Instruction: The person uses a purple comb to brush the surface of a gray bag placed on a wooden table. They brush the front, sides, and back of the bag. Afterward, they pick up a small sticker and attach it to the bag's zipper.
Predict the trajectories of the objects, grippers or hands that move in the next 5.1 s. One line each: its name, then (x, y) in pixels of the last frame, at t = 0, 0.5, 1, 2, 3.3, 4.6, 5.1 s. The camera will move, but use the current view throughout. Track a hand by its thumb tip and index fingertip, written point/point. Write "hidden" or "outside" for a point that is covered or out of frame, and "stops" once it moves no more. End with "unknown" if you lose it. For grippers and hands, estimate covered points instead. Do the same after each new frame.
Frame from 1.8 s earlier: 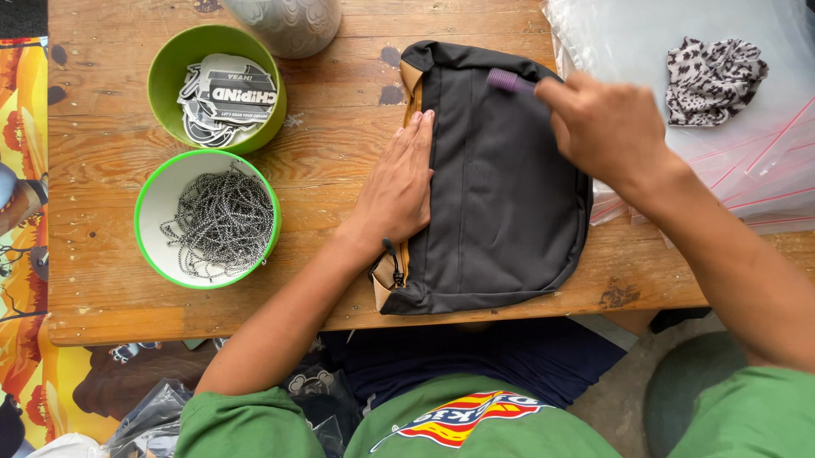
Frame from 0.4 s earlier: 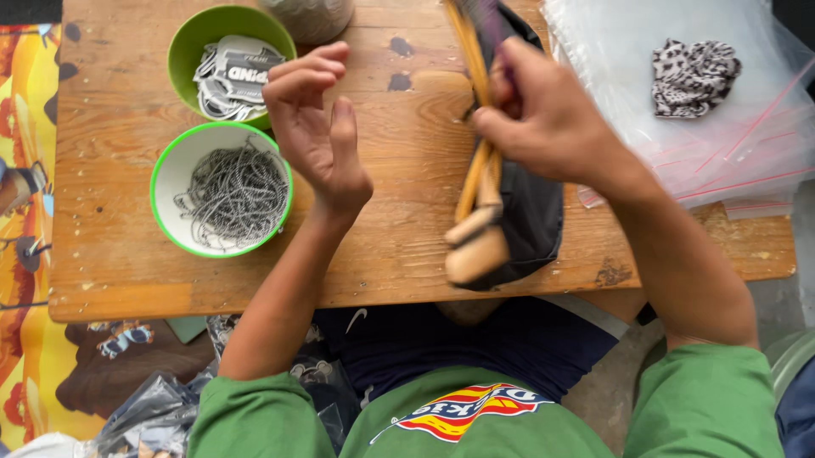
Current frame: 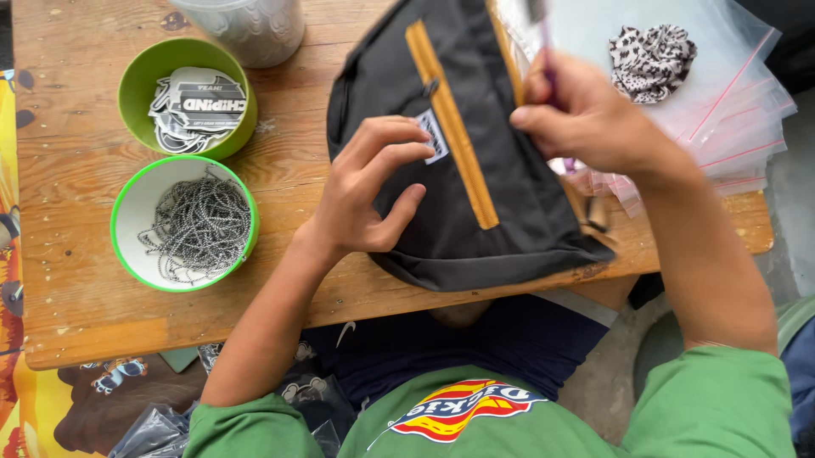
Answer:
dark gray bag with tan zipper: (452, 153) (422, 137) (412, 124) (416, 124) (430, 164) (436, 167) (436, 167)
purple toothbrush: (548, 57) (485, 141) (473, 114) (490, 138) (511, 120) (542, 141) (555, 170)
left hand: (419, 181)/(429, 157) (409, 204)/(424, 171) (403, 225)/(403, 195) (440, 216)/(428, 210) (461, 180)/(479, 143) (457, 191)/(484, 161) (460, 191)/(484, 163)
right hand: (516, 118)/(545, 99) (471, 190)/(499, 172) (468, 158)/(487, 127) (498, 135)/(504, 137) (494, 128)/(514, 125) (553, 143)/(553, 140) (564, 175)/(581, 179)

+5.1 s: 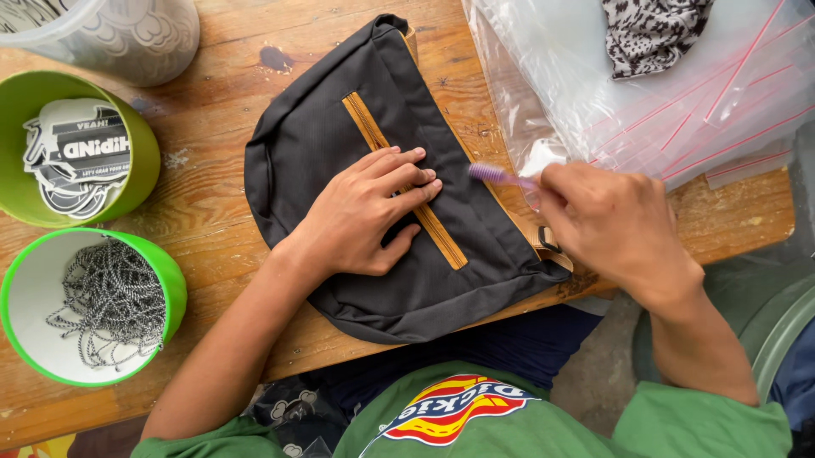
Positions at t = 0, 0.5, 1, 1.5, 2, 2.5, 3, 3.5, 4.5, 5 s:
dark gray bag with tan zipper: (382, 191) (382, 191) (382, 191) (382, 191) (382, 191) (382, 191) (370, 191) (322, 157) (362, 150) (366, 157)
purple toothbrush: (528, 184) (514, 144) (421, 58) (512, 196) (606, 276) (534, 218) (562, 205) (487, 167) (516, 236) (504, 261)
left hand: (412, 226)/(439, 189) (414, 229)/(433, 193) (407, 230)/(437, 191) (414, 230)/(440, 191) (415, 230)/(442, 194) (412, 235)/(435, 200) (406, 218)/(423, 175) (363, 173)/(361, 133) (434, 250)/(417, 240) (434, 223)/(425, 226)
right hand: (540, 191)/(561, 195) (526, 152)/(527, 154) (423, 61)/(433, 58) (514, 203)/(528, 199) (620, 285)/(629, 280) (546, 223)/(542, 211) (556, 218)/(572, 200) (494, 171)/(503, 166) (527, 248)/(537, 242) (512, 267)/(517, 264)

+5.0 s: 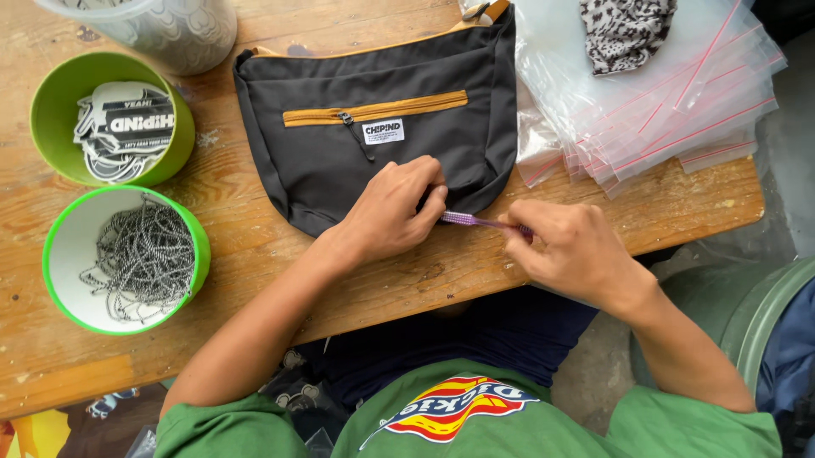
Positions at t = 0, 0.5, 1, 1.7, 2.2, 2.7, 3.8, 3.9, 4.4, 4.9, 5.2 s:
dark gray bag with tan zipper: (382, 130) (386, 129) (387, 132) (363, 136) (366, 138) (367, 138) (366, 133) (366, 133) (357, 137) (354, 141) (351, 145)
purple toothbrush: (503, 226) (548, 175) (520, 154) (519, 163) (538, 168) (514, 195) (493, 160) (482, 163) (474, 143) (443, 213) (419, 212)
left hand: (440, 190)/(432, 193) (442, 196)/(427, 203) (453, 234)/(450, 218) (436, 236)/(456, 216) (413, 233)/(460, 217) (415, 237)/(459, 218) (435, 235)/(465, 209) (436, 243)/(469, 212) (359, 245)/(364, 244) (343, 249)/(352, 263) (340, 251)/(350, 267)
right hand: (510, 232)/(514, 229) (556, 179)/(573, 185) (500, 170)/(528, 168) (497, 177)/(499, 177) (552, 171)/(552, 169) (523, 203)/(532, 204) (488, 168)/(508, 159) (471, 176)/(500, 161) (481, 155)/(489, 142) (446, 194)/(453, 201) (431, 206)/(425, 203)

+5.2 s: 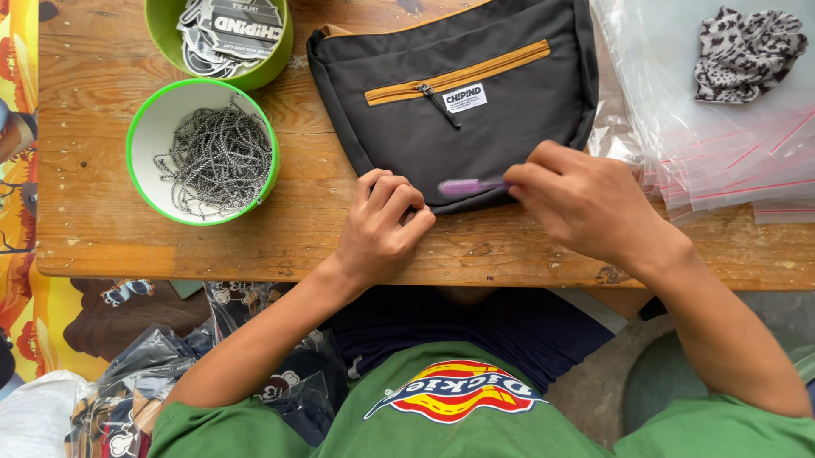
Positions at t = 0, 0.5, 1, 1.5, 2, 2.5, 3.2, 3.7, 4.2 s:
dark gray bag with tan zipper: (461, 98) (463, 100) (460, 107) (460, 106) (456, 112) (452, 106) (458, 113) (475, 115) (480, 113)
purple toothbrush: (503, 184) (544, 174) (484, 194) (539, 184) (504, 230) (544, 229) (554, 245) (505, 240) (535, 246)
left hand: (417, 201)/(418, 221) (416, 202)/(423, 220) (400, 210)/(395, 212) (408, 206)/(400, 208) (424, 190)/(408, 189) (416, 197)/(404, 196) (486, 192)/(472, 202) (477, 173)/(467, 195) (485, 181)/(473, 201)
right hand: (518, 181)/(512, 178) (547, 175)/(558, 172) (488, 194)/(501, 198) (548, 188)/(552, 187) (520, 235)/(513, 232) (554, 233)/(553, 237) (555, 250)/(554, 242) (508, 246)/(506, 246) (537, 249)/(537, 251)

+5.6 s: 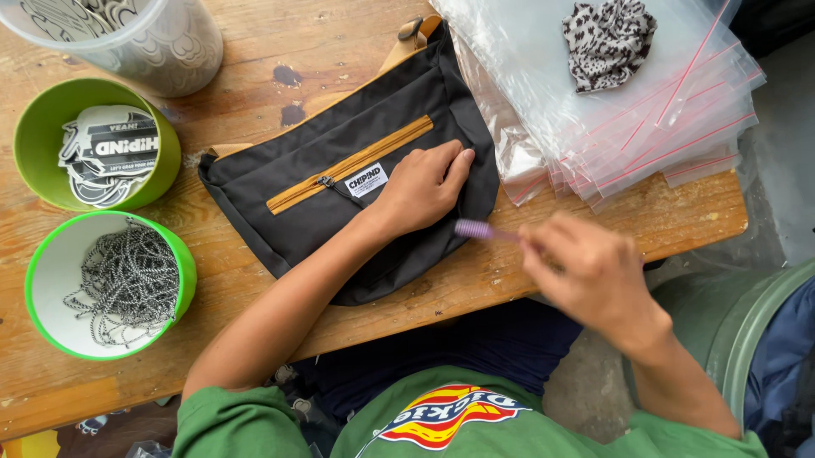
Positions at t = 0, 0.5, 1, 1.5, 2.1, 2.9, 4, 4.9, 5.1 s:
dark gray bag with tan zipper: (363, 176) (363, 175) (363, 175) (371, 180) (394, 181) (366, 142) (362, 144) stops
purple toothbrush: (516, 237) (515, 264) (491, 163) (430, 7) (529, 4) (515, 225) (480, 235) (470, 241) (509, 222)
left hand: (469, 154)/(456, 175) (480, 170)/(457, 181) (363, 207)/(351, 182) (361, 210)/(348, 192) (360, 203)/(371, 194) (389, 223)/(379, 198) (433, 227)/(440, 231) (452, 253)/(441, 237) (453, 260)/(448, 239)
right hand: (521, 243)/(534, 249) (528, 273)/(526, 267) (468, 192)/(509, 181) (415, 63)/(447, 36) (466, 65)/(513, 35) (478, 254)/(513, 242) (465, 236)/(493, 247) (463, 235)/(476, 250) (470, 227)/(487, 238)

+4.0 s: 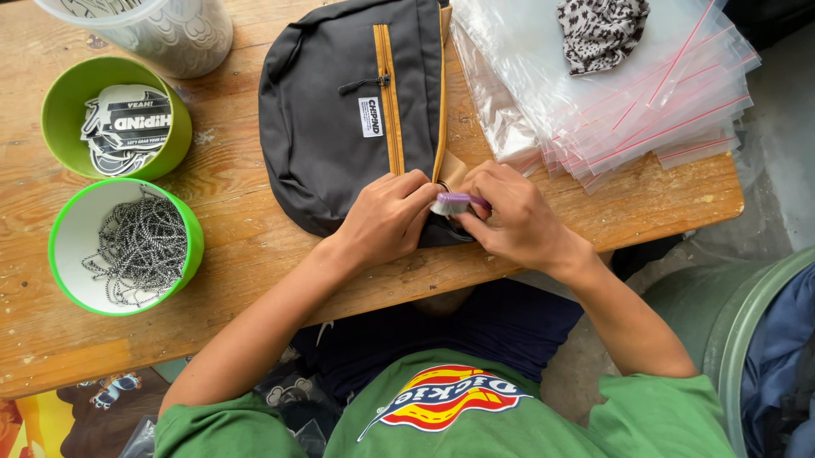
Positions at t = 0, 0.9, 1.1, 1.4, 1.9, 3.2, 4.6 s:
dark gray bag with tan zipper: (363, 121) (361, 124) (361, 126) (361, 125) (369, 118) (333, 155) (333, 155)
purple toothbrush: (471, 204) (461, 206) (497, 185) (515, 179) (592, 209) (604, 211) (604, 211)
left hand: (428, 198)/(434, 203) (446, 224)/(435, 208) (447, 231)/(442, 210) (458, 222)/(454, 206) (470, 224)/(468, 216) (77, 322)/(70, 310) outside/(5, 162)
right hand: (458, 208)/(484, 216) (455, 203)/(467, 216) (462, 195)/(477, 203) (470, 196)/(503, 200) (595, 212)/(596, 206) (149, 201)/(162, 188) outside

